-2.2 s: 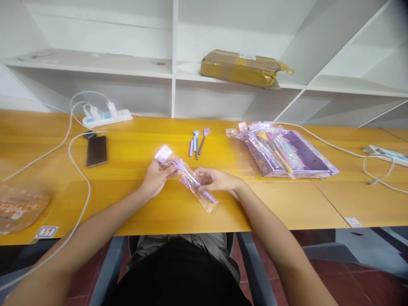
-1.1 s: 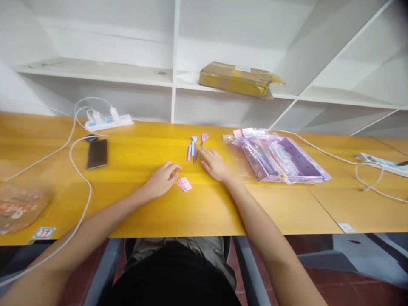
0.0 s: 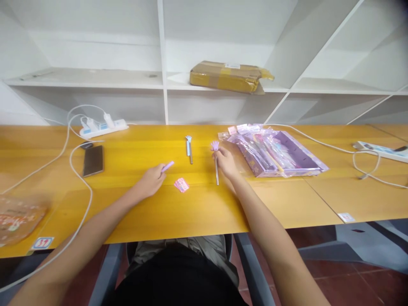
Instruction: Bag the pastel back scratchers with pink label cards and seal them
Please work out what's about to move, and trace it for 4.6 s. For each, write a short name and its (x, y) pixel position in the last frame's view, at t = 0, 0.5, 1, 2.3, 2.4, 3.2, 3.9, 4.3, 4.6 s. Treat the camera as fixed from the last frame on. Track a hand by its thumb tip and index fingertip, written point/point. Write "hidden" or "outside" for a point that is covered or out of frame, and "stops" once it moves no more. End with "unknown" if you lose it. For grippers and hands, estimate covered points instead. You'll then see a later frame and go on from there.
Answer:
purple claw back scratcher with telescopic metal shaft: (216, 162) (197, 169) (197, 161) (193, 162) (193, 162) stops
left hand: (165, 171)/(168, 169) (168, 176)/(174, 173) (168, 176)/(173, 176) (165, 177)/(166, 179) (165, 177)/(166, 180) (162, 176)/(169, 176) stops
right hand: (214, 151)/(211, 154) (214, 149)/(210, 157) (218, 146)/(214, 152) (217, 146)/(211, 156) (217, 147)/(211, 156) (217, 148)/(212, 158) (214, 151)/(214, 165) (214, 152)/(213, 166) (213, 153)/(212, 167)

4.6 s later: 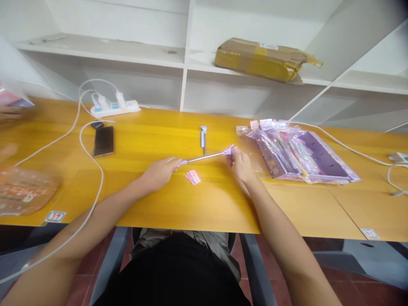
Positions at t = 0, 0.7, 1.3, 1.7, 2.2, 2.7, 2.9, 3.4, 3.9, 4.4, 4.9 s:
purple claw back scratcher with telescopic metal shaft: (210, 156) (207, 159) (203, 164) (202, 167) (201, 168) (197, 158) (196, 164) (196, 157) (219, 186) (218, 188) (224, 185)
purple handle grip: (181, 163) (181, 164) (182, 169) (183, 171) (183, 172) (177, 163) (176, 167) (170, 159) (132, 179) (135, 179) (142, 180)
left hand: (175, 167)/(181, 167) (176, 168)/(181, 169) (178, 171)/(185, 171) (181, 172)/(189, 171) (183, 172)/(188, 172) (180, 163)/(180, 167) (182, 169)/(183, 170) (174, 160)/(173, 161) (128, 182)/(130, 181) (130, 181)/(131, 181) (141, 181)/(138, 184)
right hand: (234, 146)/(228, 161) (228, 151)/(222, 165) (216, 159)/(216, 174) (212, 162)/(216, 178) (209, 164)/(215, 180) (207, 164)/(208, 162) (206, 167)/(204, 156) (217, 159)/(213, 157) (307, 199)/(299, 195) (296, 200)/(292, 201) unknown

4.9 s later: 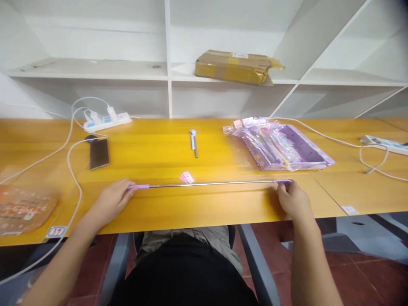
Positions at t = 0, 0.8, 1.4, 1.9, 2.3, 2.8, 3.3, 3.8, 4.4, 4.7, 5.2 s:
purple claw back scratcher with telescopic metal shaft: (215, 183) (195, 195) (195, 198) (211, 191) (208, 188) (210, 187) (214, 181) (192, 156) (188, 148) (183, 146) (190, 148)
purple handle grip: (139, 187) (175, 197) (175, 199) (132, 193) (132, 190) (133, 189) (147, 189) (174, 164) (176, 162) (174, 161) (178, 175)
clear plastic sleeve bag: (238, 149) (238, 149) (238, 149) (238, 149) (238, 149) (238, 149) (238, 149) (238, 149) (238, 149) (228, 144) (184, 163)
left hand: (138, 187)/(136, 191) (175, 199)/(174, 196) (176, 200)/(175, 198) (130, 196)/(132, 192) (128, 192)/(131, 187) (129, 191)/(131, 187) (142, 193)/(147, 191) (169, 167)/(170, 171) (174, 166)/(177, 164) (174, 166)/(178, 157) (190, 180)/(189, 176)

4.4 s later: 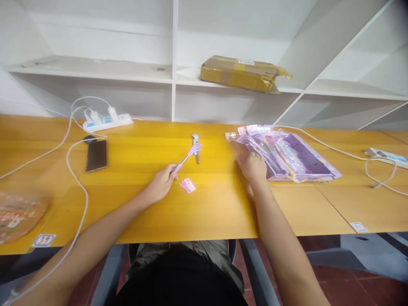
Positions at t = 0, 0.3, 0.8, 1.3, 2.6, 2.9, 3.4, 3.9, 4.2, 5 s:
purple claw back scratcher with telescopic metal shaft: (190, 154) (185, 152) (193, 155) (204, 164) (185, 168) (184, 170) (175, 164) (167, 164) stops
purple handle grip: (177, 168) (175, 167) (179, 183) (185, 188) (207, 174) (205, 176) (196, 172) (191, 172) (190, 175) (193, 169)
clear plastic sleeve bag: (238, 150) (233, 153) (184, 178) (183, 179) (153, 157) (148, 157) (144, 156) (134, 158) (140, 160) (135, 160)
left hand: (175, 173)/(178, 170) (175, 173)/(179, 163) (192, 189)/(191, 184) (194, 194)/(191, 195) (172, 165)/(170, 167) (177, 169)/(176, 168) (173, 164)/(173, 165) (173, 164)/(173, 167) (174, 167)/(175, 169) (170, 162)/(173, 167)
right hand: (237, 160)/(248, 156) (233, 158)/(234, 158) (195, 178)/(194, 180) (197, 173)/(195, 174) (201, 174)/(199, 176) (198, 178)/(195, 177) (202, 175)/(200, 178) (200, 180)/(196, 176) (199, 185)/(198, 181) (203, 175)/(203, 177)

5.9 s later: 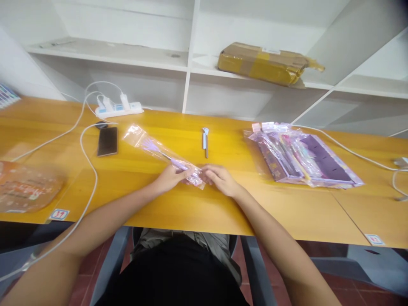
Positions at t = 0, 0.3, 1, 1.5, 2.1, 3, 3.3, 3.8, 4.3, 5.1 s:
purple claw back scratcher with telescopic metal shaft: (161, 154) (162, 150) (175, 151) (174, 152) (178, 152) (185, 151) (186, 154) (197, 190) (186, 201) (184, 208)
purple handle grip: (182, 167) (180, 163) (188, 170) (191, 174) (193, 176) (198, 180) (198, 181) (199, 219) (186, 234) (183, 246)
clear plastic sleeve bag: (164, 156) (167, 154) (176, 154) (176, 156) (179, 157) (186, 154) (188, 158) (197, 202) (185, 214) (183, 224)
pink label card: (197, 179) hidden hidden hidden hidden hidden hidden hidden (196, 178) (205, 169)
left hand: (195, 171)/(194, 175) (191, 165)/(190, 169) (200, 181)/(196, 182) (201, 185)/(197, 186) (201, 185)/(197, 191) (198, 184)/(198, 191) (196, 186)/(193, 194) (196, 177)/(191, 176) (189, 166)/(186, 165) (189, 165)/(187, 169)
right hand: (204, 174)/(199, 175) (203, 177)/(198, 167) (199, 180)/(199, 179) (200, 176)/(201, 175) (198, 184)/(199, 187) (201, 180)/(198, 189) (203, 176)/(202, 184) (198, 195)/(194, 192) (197, 178)/(198, 174) (206, 169)/(204, 165)

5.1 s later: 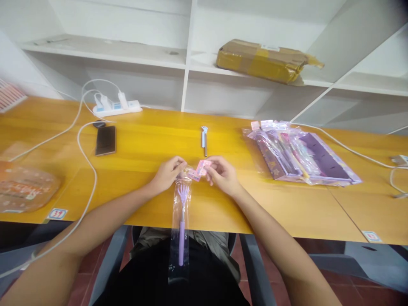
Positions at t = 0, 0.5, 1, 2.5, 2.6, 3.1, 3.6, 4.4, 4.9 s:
purple claw back scratcher with telescopic metal shaft: (183, 207) (186, 212) (186, 217) stops
purple handle grip: (182, 244) (181, 250) stops
pink label card: (203, 167) (201, 167) (207, 164) (200, 172) (200, 171) (198, 170) (197, 170) (193, 182) (193, 183)
left hand: (188, 163)/(185, 168) (196, 178)/(194, 170) (194, 173)/(191, 170) (192, 169)/(191, 168) stops
right hand: (204, 168)/(202, 164) (204, 167)/(200, 164) (210, 166)/(204, 161) (203, 172)/(201, 166) (203, 173)/(202, 164) (203, 172)/(203, 166) (202, 174)/(202, 166) (201, 177)/(194, 175) (202, 179)/(194, 178)

